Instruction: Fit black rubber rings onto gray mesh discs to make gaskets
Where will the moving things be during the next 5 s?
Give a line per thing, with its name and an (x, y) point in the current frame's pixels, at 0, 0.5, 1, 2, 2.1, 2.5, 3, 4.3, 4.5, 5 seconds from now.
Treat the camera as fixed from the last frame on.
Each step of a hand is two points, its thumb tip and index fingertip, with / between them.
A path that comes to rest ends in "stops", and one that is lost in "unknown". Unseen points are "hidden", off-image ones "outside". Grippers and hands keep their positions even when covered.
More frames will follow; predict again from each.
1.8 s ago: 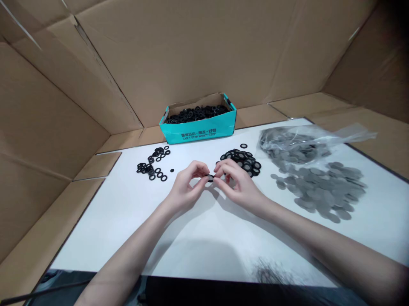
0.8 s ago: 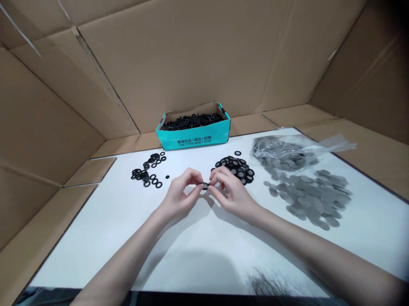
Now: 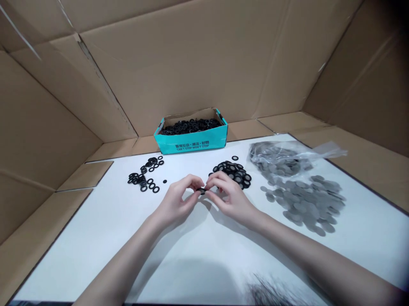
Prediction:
left hand: (198, 192)/(203, 189) (200, 193)/(204, 191) (202, 194)/(204, 191) (203, 196)/(204, 192) (203, 197)/(203, 192) (204, 194)/(202, 191) (201, 197)/(202, 193) (203, 194)/(201, 192) (203, 195)/(201, 193) (207, 199)/(205, 187)

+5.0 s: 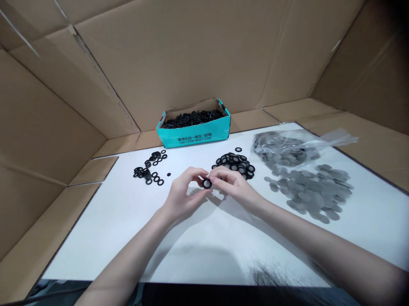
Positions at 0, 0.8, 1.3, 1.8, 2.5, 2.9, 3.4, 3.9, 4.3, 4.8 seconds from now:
black rubber ring with mesh disc: (207, 183) (208, 183) (207, 184) (209, 183) (236, 152) (238, 152) hidden hidden hidden hidden
left hand: (210, 190)/(208, 178) (208, 189)/(213, 176) (210, 189)/(213, 172) (206, 186)/(216, 174) (176, 163)/(177, 151) (169, 161)/(169, 149) (150, 161)/(154, 156) (149, 170)/(152, 164) (153, 171)/(154, 168) (154, 172)/(155, 172)
right hand: (209, 179)/(210, 185) (205, 184)/(206, 187) (204, 184)/(208, 186) (205, 182)/(207, 184) (238, 152)/(239, 150) (239, 153)/(234, 154) (258, 133)/(258, 126) (286, 166)/(286, 168) (306, 180)/(310, 177) (301, 177)/(305, 175)

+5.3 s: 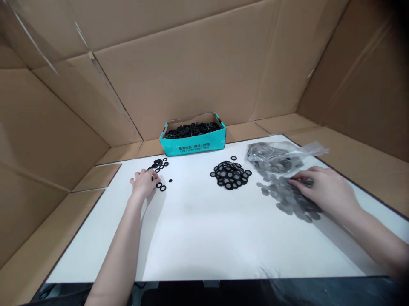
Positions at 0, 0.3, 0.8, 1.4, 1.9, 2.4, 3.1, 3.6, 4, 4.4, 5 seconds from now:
black rubber ring: hidden hidden (155, 176) (166, 172) (200, 184) (208, 189) (208, 189) stops
gray mesh disc: (288, 180) (284, 179) (286, 177) (258, 168) (206, 183) (208, 187) (208, 189) (208, 190) stops
left hand: (157, 179)/(157, 179) (158, 178)/(157, 178) (158, 179)/(158, 179) (168, 172)/(166, 170) (201, 185)/(200, 180) (210, 192)/(206, 187) (209, 188)/(208, 184) (207, 191)/(208, 190) (207, 193)/(209, 191) stops
right hand: (290, 179)/(292, 182) (285, 179)/(291, 181) (288, 178)/(289, 179) (259, 168)/(260, 170) (208, 182)/(206, 185) (211, 185)/(209, 187) (212, 188)/(211, 193) (212, 190)/(215, 195) stops

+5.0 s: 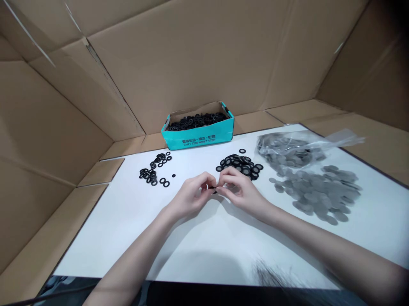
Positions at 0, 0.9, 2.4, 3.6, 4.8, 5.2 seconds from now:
left hand: (211, 190)/(214, 190) (214, 186)/(214, 184) (213, 191)/(214, 188) (212, 191)/(214, 187) (222, 194)/(218, 182) (220, 192)/(222, 182)

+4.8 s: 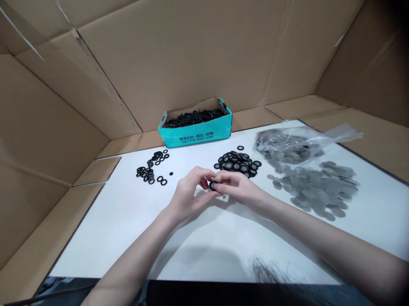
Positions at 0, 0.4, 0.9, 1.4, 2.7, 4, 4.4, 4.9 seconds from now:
black rubber ring: (213, 185) (215, 185) (235, 158) (244, 161) hidden hidden hidden hidden
gray mesh disc: (213, 185) (215, 185) (235, 158) (244, 161) hidden hidden hidden hidden
black rubber ring: hidden hidden hidden hidden hidden (160, 162) (176, 163) (205, 178)
gray mesh disc: hidden hidden hidden hidden (298, 171) (297, 161) (272, 160) (211, 177)
left hand: (219, 192)/(215, 180) (217, 190)/(219, 180) (198, 173)/(200, 162) (184, 165)/(184, 154) (158, 167)/(159, 165) (162, 164)/(165, 160) (177, 162)/(177, 159) (206, 183)/(206, 171)
right hand: (211, 187)/(216, 190) (213, 186)/(223, 193) (237, 159)/(234, 161) (245, 160)/(245, 159) (301, 173)/(304, 170) (299, 164)/(304, 160) (274, 161)/(275, 163) (210, 178)/(210, 177)

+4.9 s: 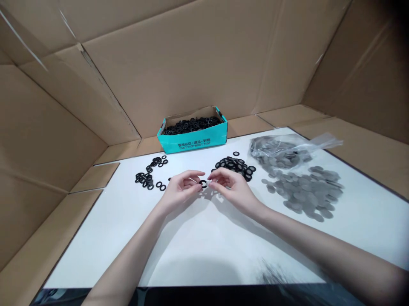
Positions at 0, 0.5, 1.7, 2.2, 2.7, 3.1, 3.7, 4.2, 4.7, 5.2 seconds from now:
black rubber ring: (203, 184) (211, 191) stops
gray mesh disc: (209, 182) (212, 190) stops
left hand: (204, 188)/(204, 177) (213, 195)/(214, 182) (207, 190)/(215, 189) (206, 190)/(215, 189) (209, 192)/(218, 187) (208, 193)/(218, 193) (210, 192)/(214, 187) (210, 194)/(214, 192) (210, 194)/(212, 191) (209, 196)/(211, 195)
right hand: (208, 183)/(208, 182) (213, 188)/(214, 193) (215, 194)/(218, 197) stops

